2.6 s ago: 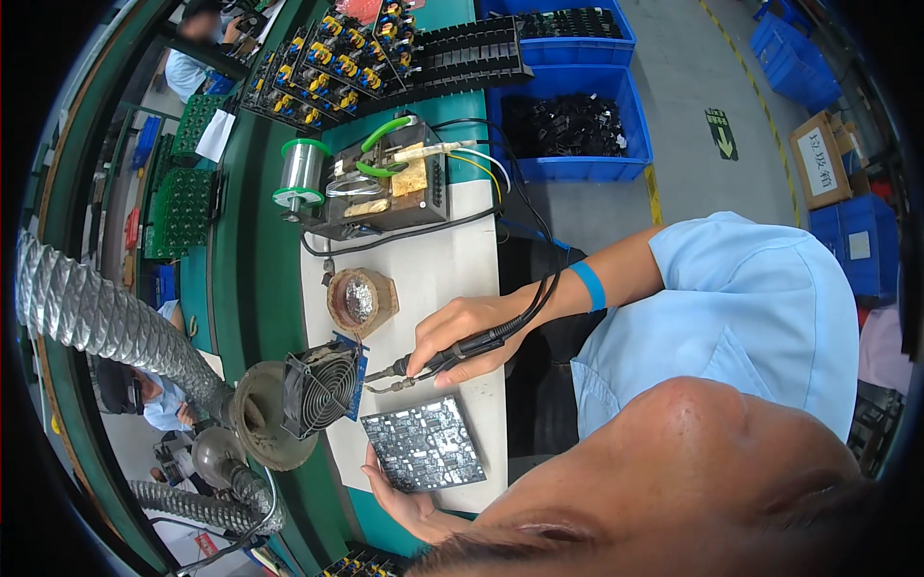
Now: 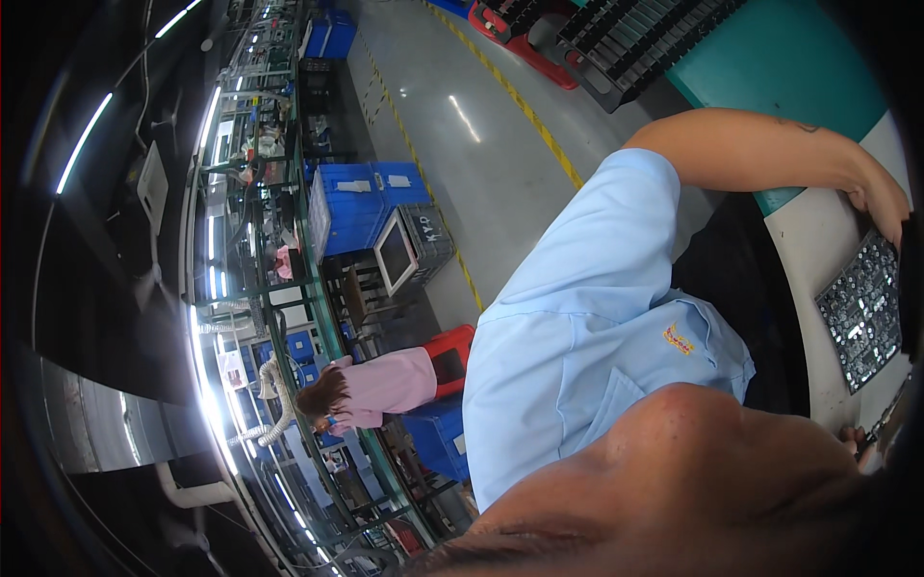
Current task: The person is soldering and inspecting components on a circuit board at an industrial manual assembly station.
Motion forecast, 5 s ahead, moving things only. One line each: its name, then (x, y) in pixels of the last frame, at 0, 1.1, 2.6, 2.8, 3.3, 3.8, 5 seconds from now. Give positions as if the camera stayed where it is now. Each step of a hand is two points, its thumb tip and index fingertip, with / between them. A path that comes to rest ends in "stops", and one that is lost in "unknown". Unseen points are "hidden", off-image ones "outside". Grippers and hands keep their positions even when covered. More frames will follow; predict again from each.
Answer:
black circuit board panel: (863, 312) (862, 285) (865, 258) (862, 254) (864, 281) (868, 293) (869, 298)
black soldering iron with solder feeder: (875, 431) (847, 452) (861, 443) (860, 441) (847, 453) (850, 456) hidden
right hand: (855, 447)/(869, 439) (847, 434)/(866, 438) (858, 424)/(877, 430) (856, 424)/(876, 426) (849, 428)/(869, 439) (851, 431)/(870, 440) unknown

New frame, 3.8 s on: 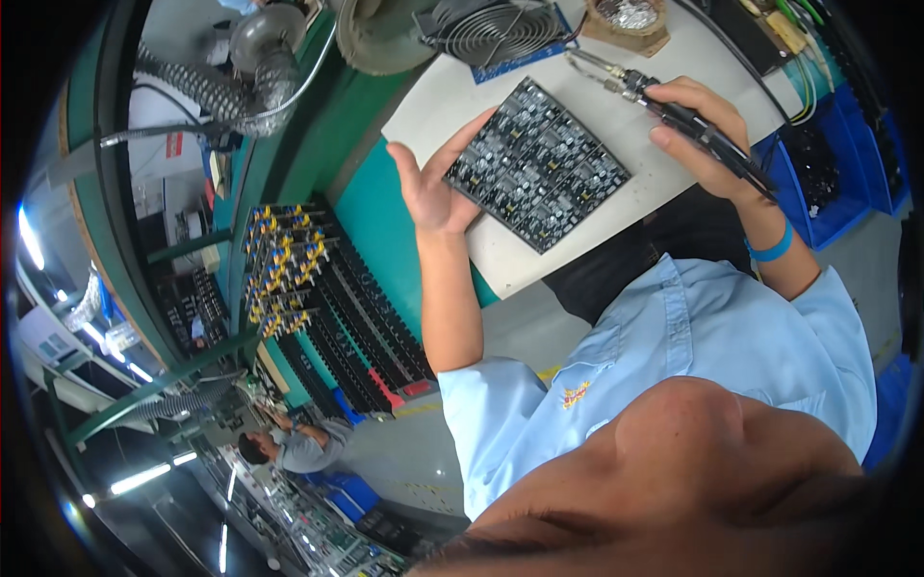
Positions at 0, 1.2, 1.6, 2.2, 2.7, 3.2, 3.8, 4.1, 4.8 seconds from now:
black circuit board panel: (536, 164) (539, 162) (539, 165) (540, 164) (523, 179) (522, 190) (507, 172) (507, 175) (483, 157)
left hand: (383, 147)/(491, 114) (435, 131)/(498, 108) (439, 130)/(498, 108) (436, 125)/(495, 106) (432, 126)/(454, 115) (462, 137)/(470, 125) (462, 229)/(446, 225) (456, 153)/(423, 138) (431, 119)/(426, 114)

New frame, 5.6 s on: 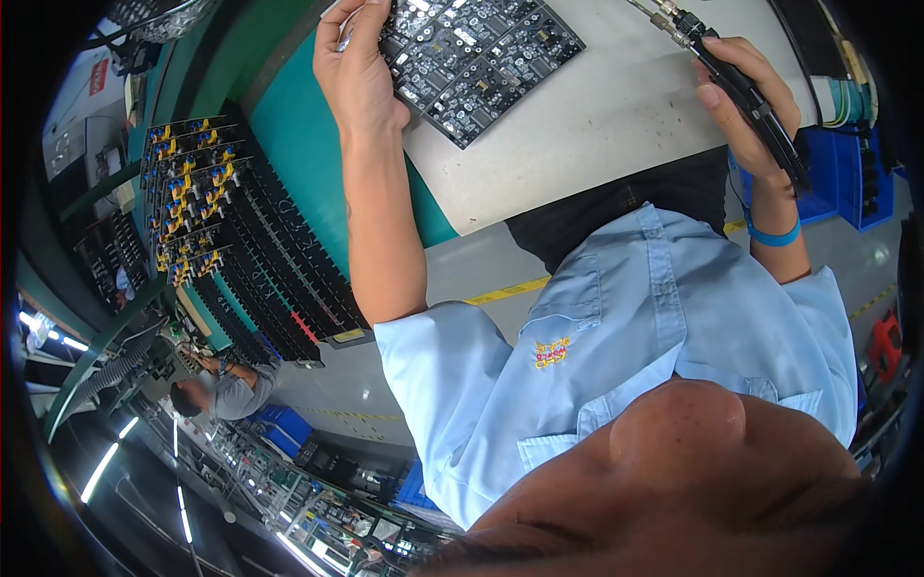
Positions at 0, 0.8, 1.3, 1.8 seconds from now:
black soldering iron with solder feeder: (729, 81) (709, 117) (694, 139) (692, 137)
right hand: (704, 89)/(704, 42) (692, 141)/(681, 93) (681, 157)/(666, 118) (681, 156)/(664, 116)

